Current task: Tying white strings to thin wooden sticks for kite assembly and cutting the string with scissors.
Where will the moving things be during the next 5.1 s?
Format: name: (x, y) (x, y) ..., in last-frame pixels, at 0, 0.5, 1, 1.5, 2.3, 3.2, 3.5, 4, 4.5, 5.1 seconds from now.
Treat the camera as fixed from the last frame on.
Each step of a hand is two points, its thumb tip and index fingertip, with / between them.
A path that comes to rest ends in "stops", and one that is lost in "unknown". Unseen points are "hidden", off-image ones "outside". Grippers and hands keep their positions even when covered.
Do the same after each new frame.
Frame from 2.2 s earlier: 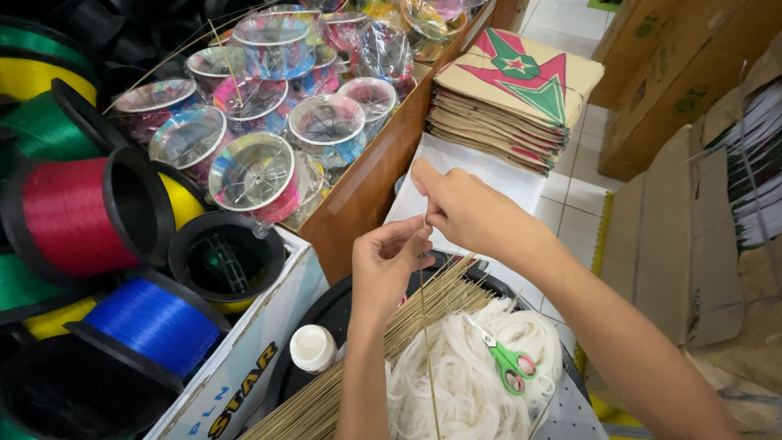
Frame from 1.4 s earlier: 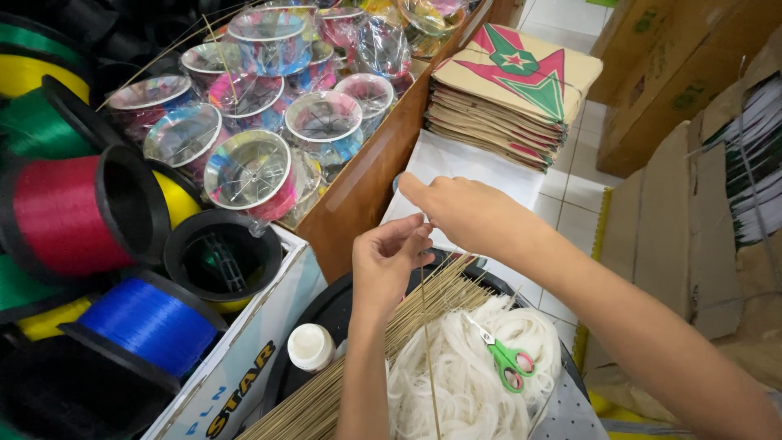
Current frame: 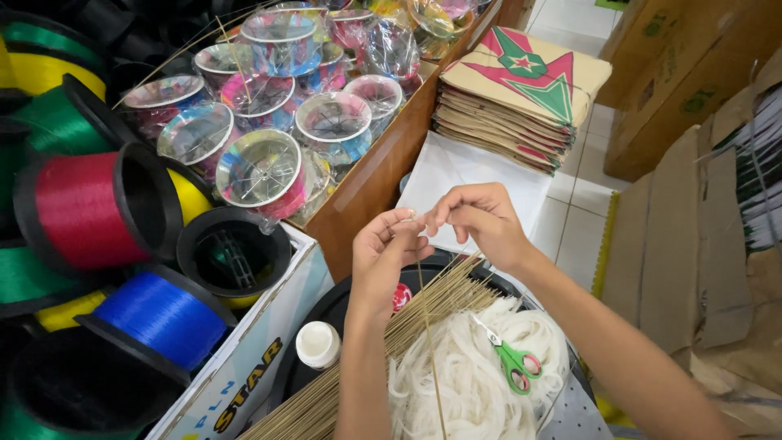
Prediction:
right hand: (444, 217)/(433, 226) (454, 204)/(445, 215) (442, 213)/(432, 211) (425, 212)/(419, 215) (422, 205)/(434, 198) (435, 213)/(443, 181) (440, 217)/(431, 187) (434, 216)/(421, 190) (438, 219)/(423, 198) (445, 223)/(433, 212)

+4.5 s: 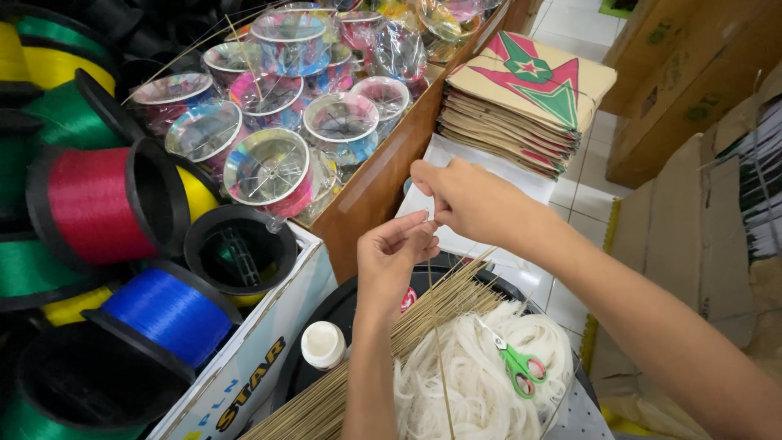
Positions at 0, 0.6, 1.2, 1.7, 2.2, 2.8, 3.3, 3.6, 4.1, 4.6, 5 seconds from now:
thin wooden kite stick: (436, 330) (435, 331) (434, 329) (437, 328) (434, 332) (434, 332) (418, 330) (420, 331) (419, 329) (426, 326) (435, 335)
thin white string: (431, 220) (430, 215) (430, 221) (426, 239) (414, 244) (427, 260) (402, 258) (404, 246) (395, 241) (393, 207) (393, 207)
left hand: (433, 233)/(427, 212) (427, 231)/(425, 211) (425, 228)/(422, 215) (426, 233)/(423, 214) (419, 231)/(416, 212) (412, 220)/(416, 214) (384, 223)/(386, 209) (386, 221)/(385, 206) (389, 215)/(389, 206) (406, 220)/(390, 212) (394, 225)/(385, 212)
right hand: (446, 220)/(432, 199) (453, 224)/(441, 213) (457, 226)/(458, 255) (445, 264)/(445, 290) (433, 272)/(429, 289) (439, 292)/(481, 289) (419, 279)/(446, 283) (416, 255)/(424, 258) (411, 287)/(404, 297) (413, 290)/(409, 302) (417, 282)/(413, 295)

